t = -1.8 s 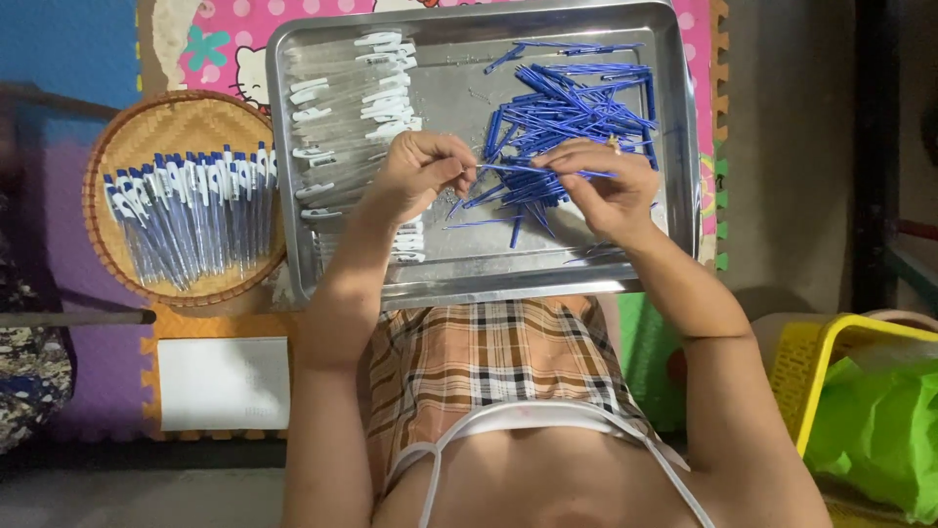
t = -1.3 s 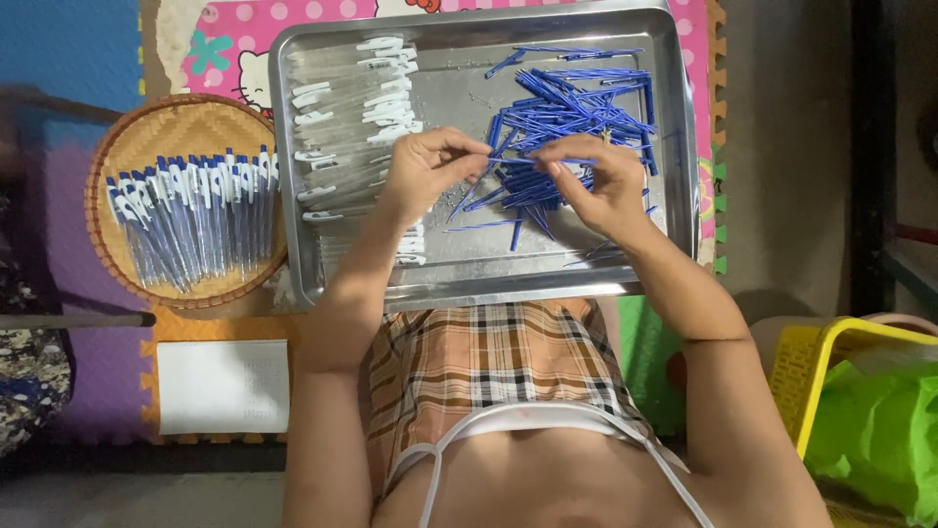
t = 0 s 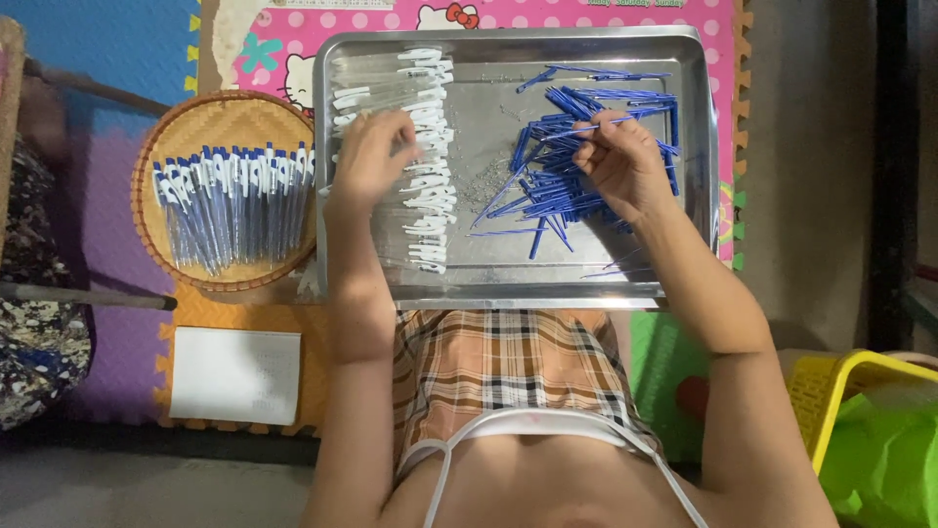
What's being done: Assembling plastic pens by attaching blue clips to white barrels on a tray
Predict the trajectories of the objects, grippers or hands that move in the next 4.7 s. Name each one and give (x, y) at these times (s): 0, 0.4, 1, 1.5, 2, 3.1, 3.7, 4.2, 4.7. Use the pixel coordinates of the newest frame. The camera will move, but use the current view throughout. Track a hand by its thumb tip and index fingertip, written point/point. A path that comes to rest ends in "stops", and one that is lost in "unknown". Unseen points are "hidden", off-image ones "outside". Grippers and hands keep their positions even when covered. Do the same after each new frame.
thin blue ink refill: (605, 125) (590, 145) (604, 136) (640, 106) hidden hidden hidden hidden hidden
clear pen barrel with white clip: (384, 144) (471, 126) (473, 117) (523, 136) (556, 182) (503, 143) (500, 149) (502, 133) (512, 140)
blue plastic pen plunger: hidden hidden hidden hidden hidden hidden hidden (617, 144) (547, 159)
left hand: (417, 150)/(412, 145) (426, 100)/(413, 78) (427, 101)/(422, 90) (487, 140)/(468, 134) (529, 210)/(550, 178) (500, 176)/(512, 143) (501, 175)/(510, 143) (504, 167)/(512, 135) (511, 175)/(517, 144)
right hand: (607, 123)/(599, 118) (604, 148)/(600, 134) (607, 142)/(607, 127) (668, 98)/(664, 90) (612, 138)/(639, 74) (582, 230)/(586, 224) (615, 183)/(620, 169) (595, 148)/(596, 136) (558, 156)/(547, 145)

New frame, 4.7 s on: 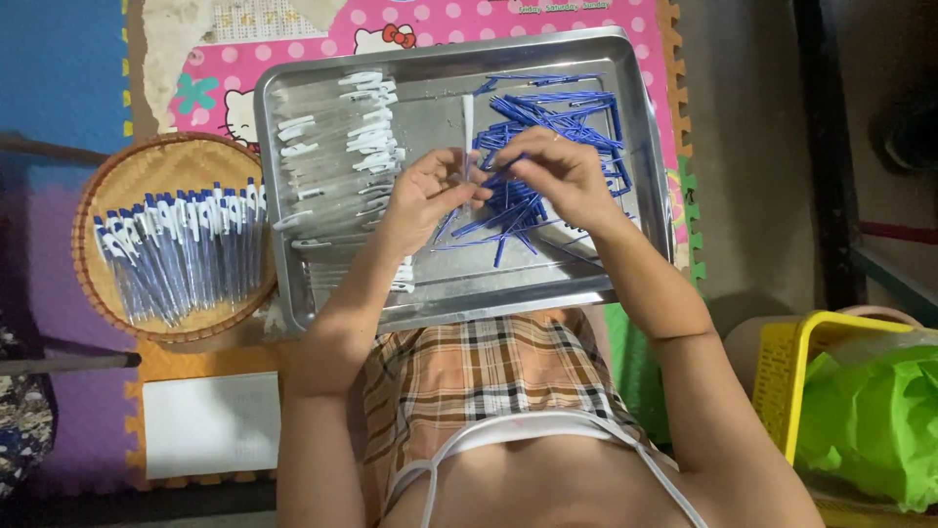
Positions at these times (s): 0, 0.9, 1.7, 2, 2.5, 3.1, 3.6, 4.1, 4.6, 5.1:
clear pen barrel with white clip: (467, 154) (506, 209) (511, 204) (508, 197) (496, 191) (496, 173) (506, 177) (512, 175) (512, 166) (201, 219)
blue plastic pen plunger: (503, 169) (592, 142) (560, 149) (547, 142) (526, 134) (513, 116) (535, 140) (536, 126) (533, 125) (167, 167)
left hand: (471, 187)/(473, 157) (482, 240)/(507, 218) (486, 236)/(504, 212) (490, 225)/(505, 200) (484, 220)/(501, 194) (493, 199)/(497, 178) (497, 198)/(498, 177) (505, 203)/(508, 177) (505, 197)/(508, 174) (221, 244)/(193, 223)
right hand: (512, 165)/(501, 155) (595, 147)/(596, 124) (561, 142)/(539, 118) (548, 140)/(527, 119) (534, 156)/(515, 109) (497, 165)/(491, 118) (548, 125)/(495, 159) (546, 122)/(497, 144) (498, 173)/(493, 132) (521, 140)/(509, 101)

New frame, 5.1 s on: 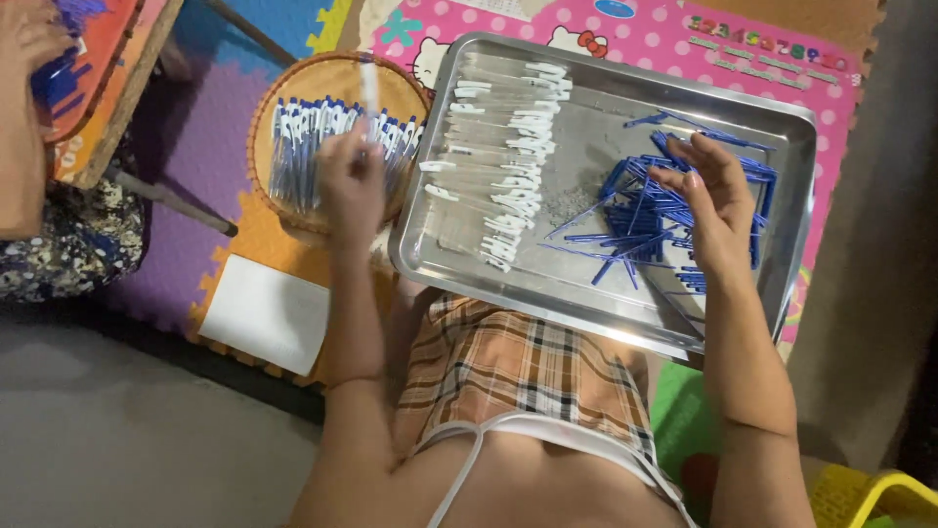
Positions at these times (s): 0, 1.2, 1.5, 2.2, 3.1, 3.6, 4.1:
thin blue ink refill: hidden hidden hidden (713, 183) (760, 201) (735, 207) (667, 183)
small metal spring: hidden hidden hidden (586, 186) (645, 197) (646, 195) (627, 176)
left hand: (373, 146)/(362, 117) (587, 196)/(575, 182) (578, 179)/(570, 168) (586, 188)/(583, 184) (627, 207)/(648, 194) (632, 204)/(648, 193) (628, 180)/(643, 171)
right hand: (693, 173)/(700, 132) (644, 184)/(658, 190) (643, 184)/(664, 186) (684, 173)/(688, 177) (738, 199)/(756, 194) (719, 205)/(727, 201) (671, 180)/(672, 177)

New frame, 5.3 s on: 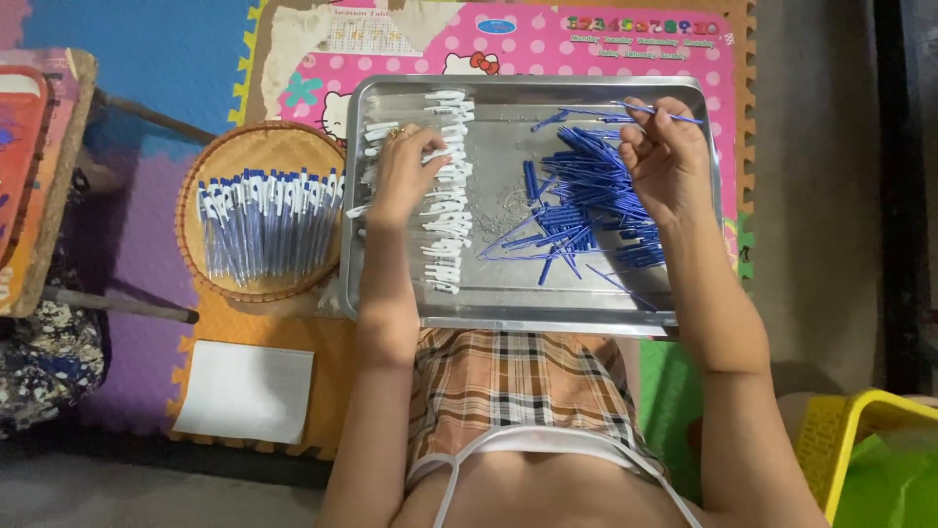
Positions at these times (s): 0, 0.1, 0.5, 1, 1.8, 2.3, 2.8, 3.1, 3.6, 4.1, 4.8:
thin blue ink refill: (652, 113) (650, 115) (645, 118) (640, 125) (609, 178) (567, 180) hidden hidden hidden hidden hidden
clear pen barrel with white clip: hidden hidden hidden (417, 163) (490, 187) (531, 218) (535, 215) (511, 178) (483, 147) (490, 154) (513, 190)
left hand: (446, 160)/(442, 150) (441, 153)/(439, 152) (426, 135)/(424, 133) (442, 169)/(431, 159) (523, 193)/(530, 177) (547, 209)/(562, 181) (542, 202)/(559, 181) (514, 171)/(530, 137) (482, 147)/(492, 114) (487, 152)/(500, 124) (517, 176)/(534, 150)
right hand: (666, 113)/(664, 104) (661, 116)/(661, 109) (654, 119)/(653, 114) (643, 127)/(643, 117) (587, 178)/(586, 168) (586, 162)/(621, 89) (568, 178)/(567, 131) (597, 151)/(606, 98) (568, 204)/(560, 190) (572, 198)/(569, 187) (563, 195)/(562, 183)

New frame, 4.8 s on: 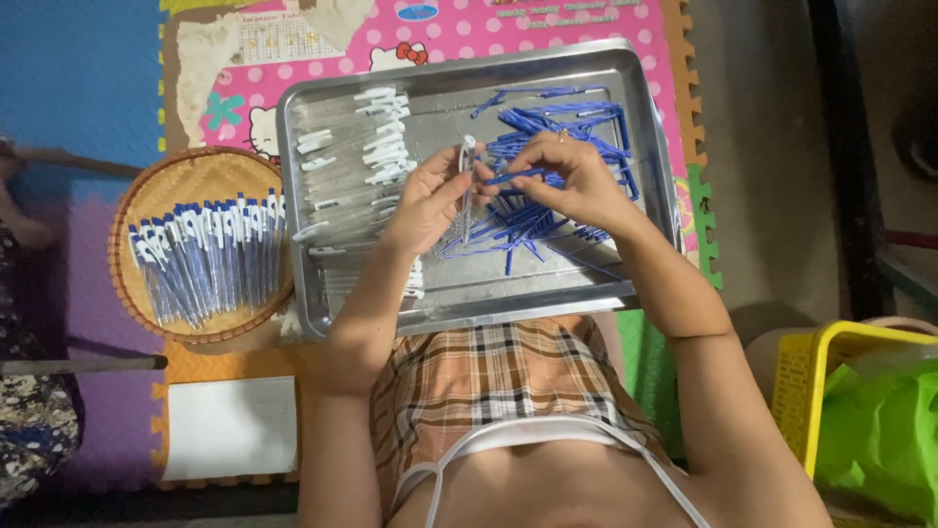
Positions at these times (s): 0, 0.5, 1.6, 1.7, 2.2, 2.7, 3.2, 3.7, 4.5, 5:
clear pen barrel with white clip: (466, 188) (481, 201) (487, 201) (486, 203) (507, 204) (503, 201) (513, 175) (518, 177) (519, 183) (517, 189)
blue plastic pen plunger: (513, 176) (546, 146) (531, 157) (529, 159) (542, 150) (525, 153) (529, 130) (536, 134) (542, 140) (548, 152)
left hand: (467, 173)/(479, 144) (494, 194)/(501, 167) (500, 196)/(506, 177) (500, 195)/(506, 180) (511, 212)/(529, 191) (513, 209)/(526, 188) (517, 209)/(520, 194) (518, 204)/(520, 198) (521, 203)/(520, 218) (522, 201)/(523, 200)
right hand: (516, 185)/(513, 173) (564, 127)/(548, 130) (519, 163)/(515, 166) (516, 166)/(513, 167) (536, 157)/(531, 125) (523, 159)/(506, 139) (502, 170)/(496, 119) (512, 171)/(501, 156) (500, 185)/(495, 171) (567, 120)/(501, 187)

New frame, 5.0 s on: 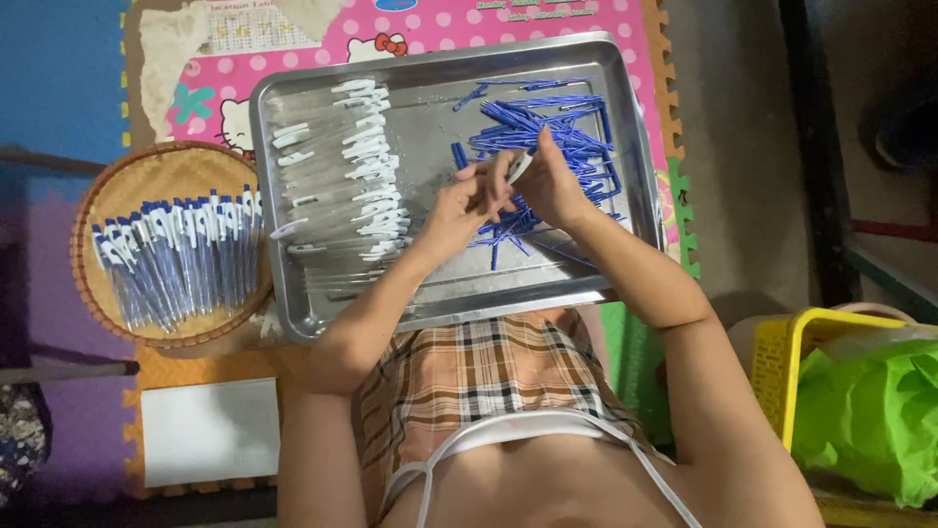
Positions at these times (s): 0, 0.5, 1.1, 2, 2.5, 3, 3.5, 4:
clear pen barrel with white clip: (503, 188) (509, 183) (498, 178) (153, 305) hidden hidden hidden hidden
left hand: (507, 199)/(508, 198) (509, 196)/(514, 200) (500, 200)/(506, 199) (177, 291)/(143, 274) (281, 202)/(275, 177) (438, 196)/(442, 190) (448, 195)/(456, 192) (457, 204)/(454, 200)
right hand: (553, 120)/(487, 186) (538, 120)/(498, 184) (488, 169)/(476, 161) (518, 152)/(507, 129) (552, 171)/(542, 162) (489, 180)/(491, 178) (463, 107)/(462, 109) (515, 117)/(511, 121)

